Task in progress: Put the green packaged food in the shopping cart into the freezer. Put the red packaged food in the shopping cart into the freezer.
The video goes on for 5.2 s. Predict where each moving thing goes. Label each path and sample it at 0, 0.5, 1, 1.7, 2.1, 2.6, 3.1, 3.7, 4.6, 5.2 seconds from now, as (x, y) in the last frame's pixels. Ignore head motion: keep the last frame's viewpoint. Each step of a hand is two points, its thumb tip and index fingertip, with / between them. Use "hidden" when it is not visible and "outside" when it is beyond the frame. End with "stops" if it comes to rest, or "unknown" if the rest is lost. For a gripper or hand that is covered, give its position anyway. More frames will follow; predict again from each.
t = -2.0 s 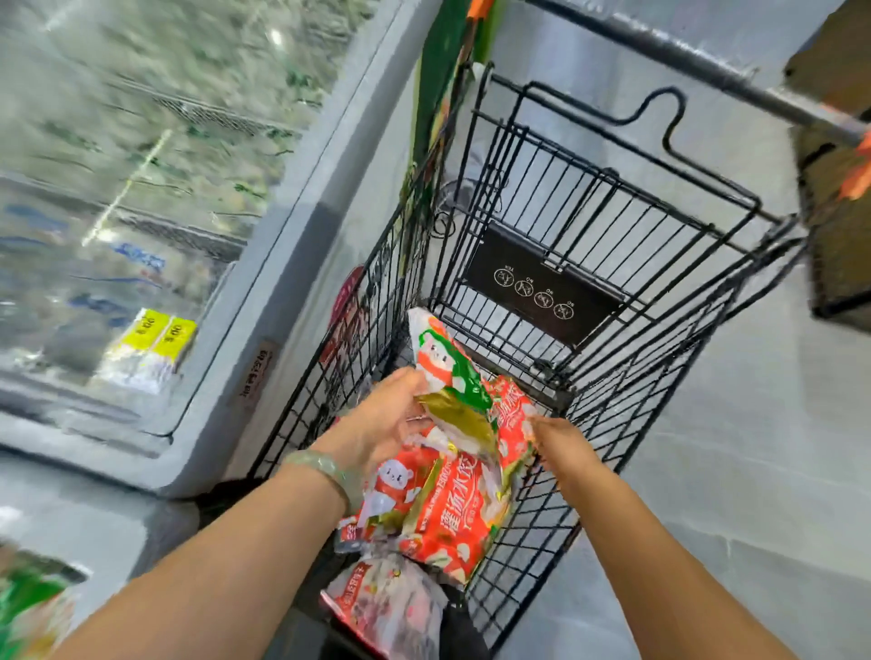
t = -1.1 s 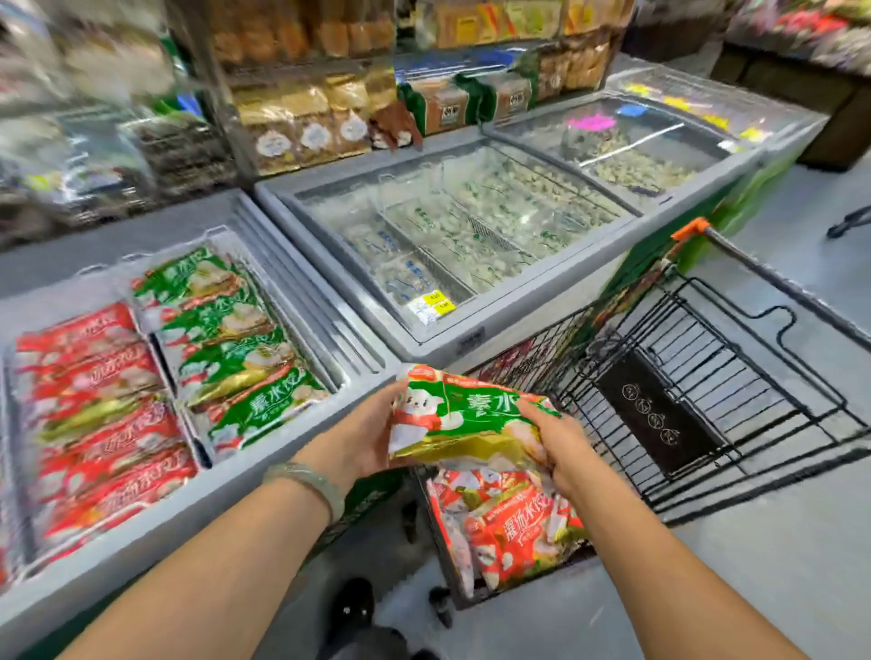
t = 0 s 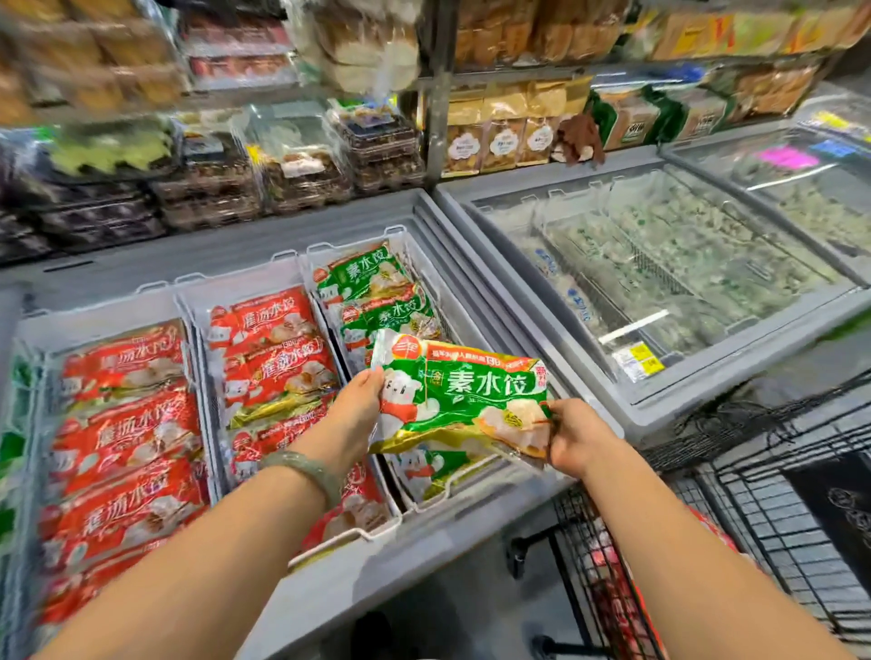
green dumpling bag: (460, 400) (440, 387) (446, 453) (449, 454) (456, 439) (446, 429) stops
red dumpling bag with white edge: (635, 630) (635, 630) (635, 630) (635, 630) (635, 630) (635, 630) (635, 630) (635, 630) (638, 636) (727, 604)
left hand: (380, 370)/(403, 379) (369, 370)/(380, 379) (395, 439)/(399, 449) (404, 446)/(412, 452) (424, 413)/(431, 418) (529, 440)/(542, 451) (677, 474)/(682, 484) (726, 541)/(748, 551) (625, 560)/(618, 570) (757, 569)/(749, 576)
right hand: (545, 411)/(518, 405) (512, 342)/(512, 347) (501, 395)/(503, 394) (491, 418)/(494, 423) (528, 430)/(526, 433) (684, 568)/(681, 569) outside outside (728, 621)/(715, 625) (765, 631)/(744, 597)

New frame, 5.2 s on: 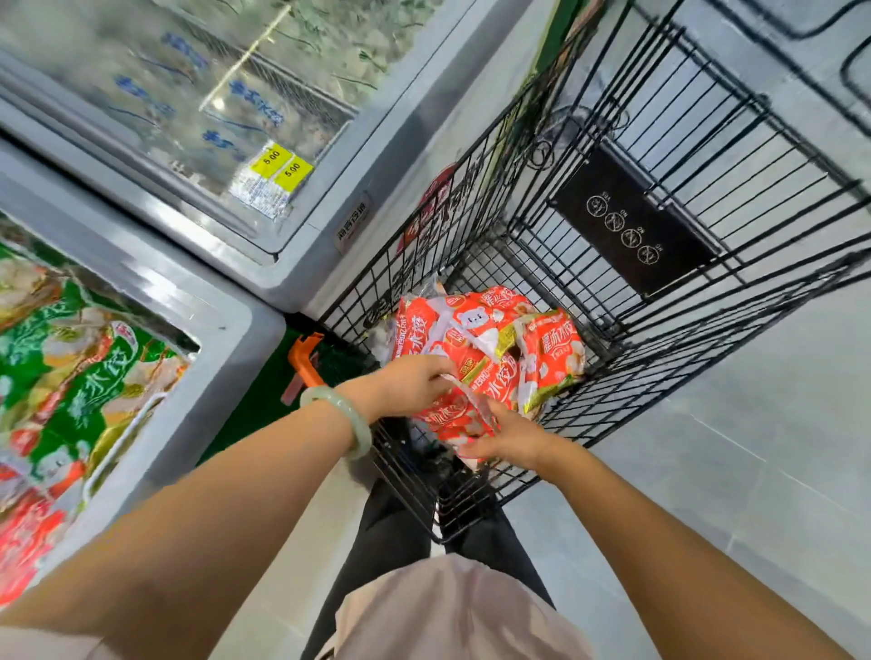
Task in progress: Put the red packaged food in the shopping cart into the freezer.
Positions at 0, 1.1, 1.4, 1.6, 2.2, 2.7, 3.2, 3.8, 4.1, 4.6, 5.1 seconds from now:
red dumpling bag with white edge: (463, 408) (159, 483) outside outside outside outside outside outside outside stops
left hand: (448, 383)/(453, 387) outside/(151, 529) outside outside outside outside outside outside outside outside outside
right hand: (457, 448)/(464, 403) (94, 540)/(65, 594) outside outside outside outside outside outside outside outside outside

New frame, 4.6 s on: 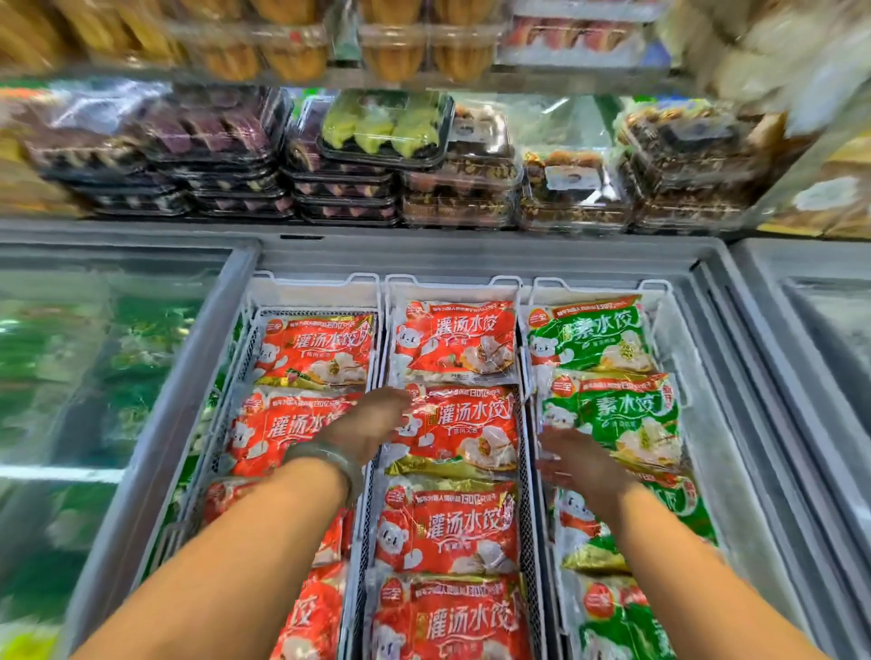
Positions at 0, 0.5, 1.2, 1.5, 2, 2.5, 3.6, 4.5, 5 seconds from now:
left hand: (409, 403)/(415, 406) (447, 512)/(461, 518) outside outside unknown
right hand: (548, 444)/(541, 447) (648, 586)/(634, 587) outside outside unknown

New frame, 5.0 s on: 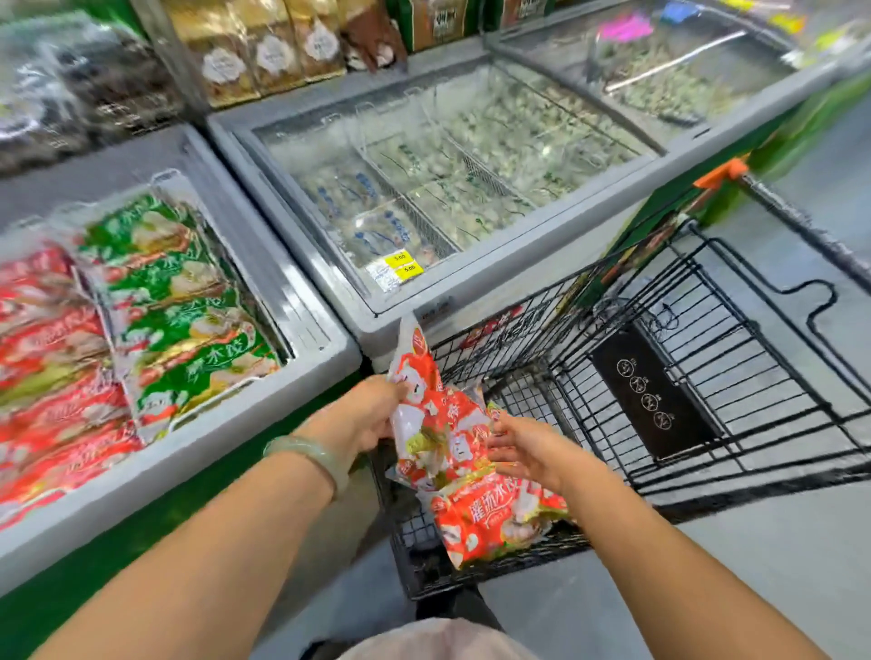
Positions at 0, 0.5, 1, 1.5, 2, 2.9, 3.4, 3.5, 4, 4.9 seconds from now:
red dumpling bag with gold edge: (419, 401) (250, 460) (18, 529) outside outside outside outside outside outside outside
left hand: (413, 384)/(426, 385) (114, 482)/(144, 483) outside outside outside outside outside outside outside outside
right hand: (494, 419)/(485, 437) (310, 423)/(280, 458) outside/(4, 490) outside outside outside outside outside outside outside

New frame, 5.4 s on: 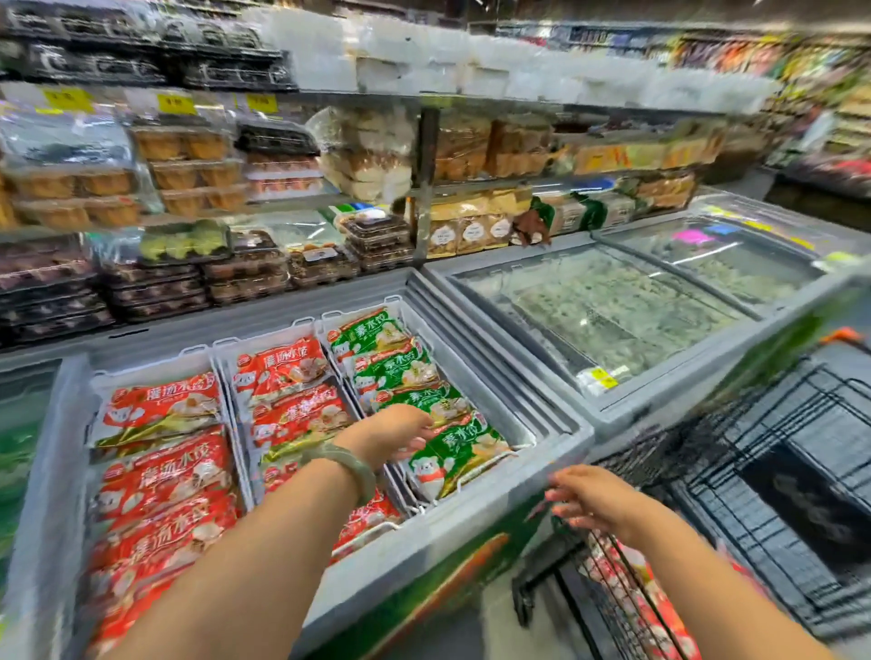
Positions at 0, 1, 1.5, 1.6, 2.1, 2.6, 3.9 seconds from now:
red dumpling bag with gold edge: hidden (747, 591) (747, 591) (747, 591) (747, 579) (741, 606) (678, 491)
left hand: (426, 416)/(434, 426) (664, 447)/(669, 460) (732, 474)/(731, 488) (727, 479)/(737, 487) (695, 531)/(705, 535) (692, 548)/(703, 547) (686, 456)/(673, 456)
right hand: (551, 476)/(546, 483) (785, 578)/(774, 588) (831, 566)/(822, 571) (822, 554)/(813, 559) (759, 562)/(743, 557) (733, 559)/(721, 555) (725, 450)/(722, 448)

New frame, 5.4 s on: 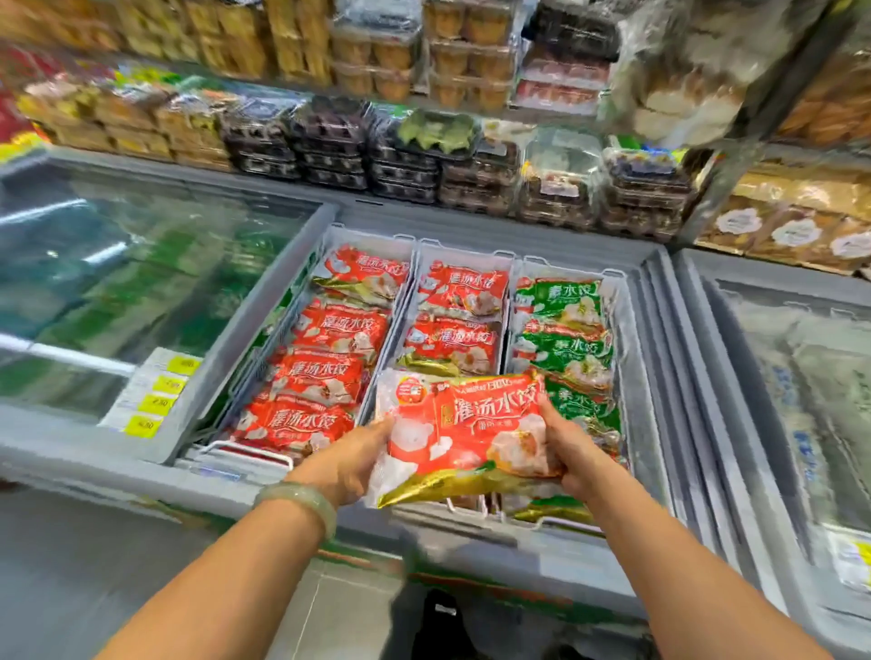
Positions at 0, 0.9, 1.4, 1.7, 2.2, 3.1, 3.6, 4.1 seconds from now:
red dumpling bag with gold edge: (465, 435) (440, 381) (450, 361) (453, 346) (449, 344) (456, 340) stops
left hand: (404, 416)/(428, 431) (409, 364)/(410, 367) (408, 332)/(414, 330) (419, 320)/(417, 316) (415, 331)/(409, 325) (469, 373)/(473, 381) (631, 591)/(638, 603) outside
right hand: (535, 393)/(507, 421) (473, 368)/(487, 361) (479, 357)/(490, 357) (485, 341)/(492, 341) (475, 352)/(475, 357) (570, 487)/(557, 489) outside outside

